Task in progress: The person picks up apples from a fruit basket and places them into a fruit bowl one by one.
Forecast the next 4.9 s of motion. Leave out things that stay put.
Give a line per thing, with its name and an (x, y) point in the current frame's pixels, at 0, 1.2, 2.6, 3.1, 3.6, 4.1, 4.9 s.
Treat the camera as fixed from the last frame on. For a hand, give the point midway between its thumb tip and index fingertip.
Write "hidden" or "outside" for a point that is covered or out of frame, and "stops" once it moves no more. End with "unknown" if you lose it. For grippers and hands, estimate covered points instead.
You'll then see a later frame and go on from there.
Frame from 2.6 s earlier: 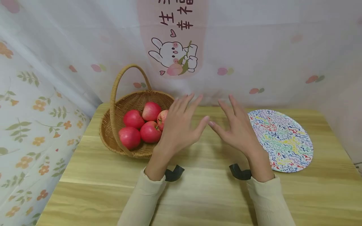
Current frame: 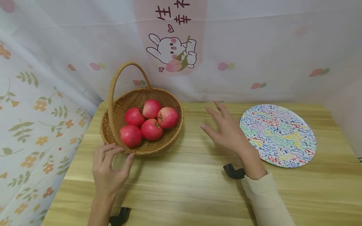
right hand: (206, 118) (178, 111) (160, 117) (161, 121) (161, 121) (162, 122) (159, 118)

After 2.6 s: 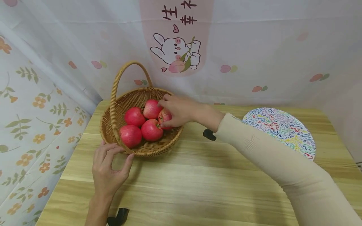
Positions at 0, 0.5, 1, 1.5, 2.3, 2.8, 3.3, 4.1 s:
red apple: (166, 119) (165, 121) (165, 121) (165, 121) (164, 117) (171, 109) (184, 108) (211, 111)
right hand: (161, 117) (162, 122) (163, 122) (163, 122) (161, 118) (167, 110) (180, 108) (209, 109)

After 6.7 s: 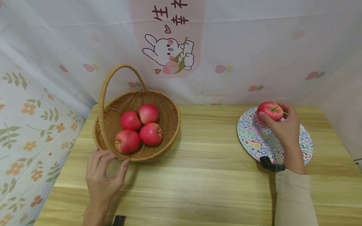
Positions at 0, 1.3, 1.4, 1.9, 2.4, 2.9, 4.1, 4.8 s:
right hand: (273, 107) (276, 107) (275, 107) (274, 107) (274, 107) (279, 103) (248, 100) (214, 99)

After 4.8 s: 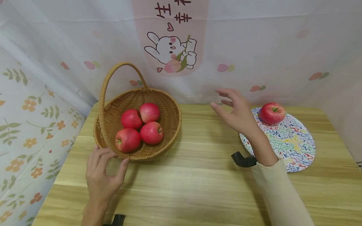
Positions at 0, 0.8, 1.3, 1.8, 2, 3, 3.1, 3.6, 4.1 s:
right hand: (216, 98) (176, 93) (160, 101) (151, 100) (150, 101) (141, 107) (139, 107) (141, 114) (142, 116)

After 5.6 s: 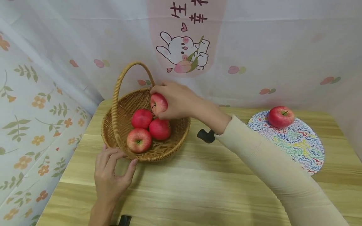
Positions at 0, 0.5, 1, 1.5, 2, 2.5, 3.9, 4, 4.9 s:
red apple: (159, 104) (172, 101) (188, 100) (204, 107) (218, 117) (221, 117) (251, 120) (256, 119) (272, 122)
right hand: (156, 105) (169, 100) (184, 98) (203, 104) (219, 114) (224, 113) (256, 115) (260, 115) (277, 116)

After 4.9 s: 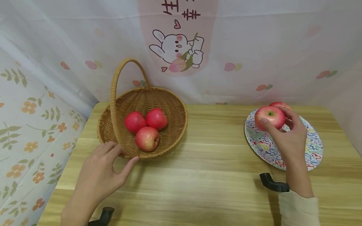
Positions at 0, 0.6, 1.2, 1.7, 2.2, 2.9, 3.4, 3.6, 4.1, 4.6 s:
red apple: (270, 119) (296, 119) (307, 121) (306, 122) (303, 123) stops
right hand: (275, 113) (303, 114) (315, 117) (311, 117) (310, 119) (310, 120) (311, 120) (311, 120) (318, 118) (333, 110)

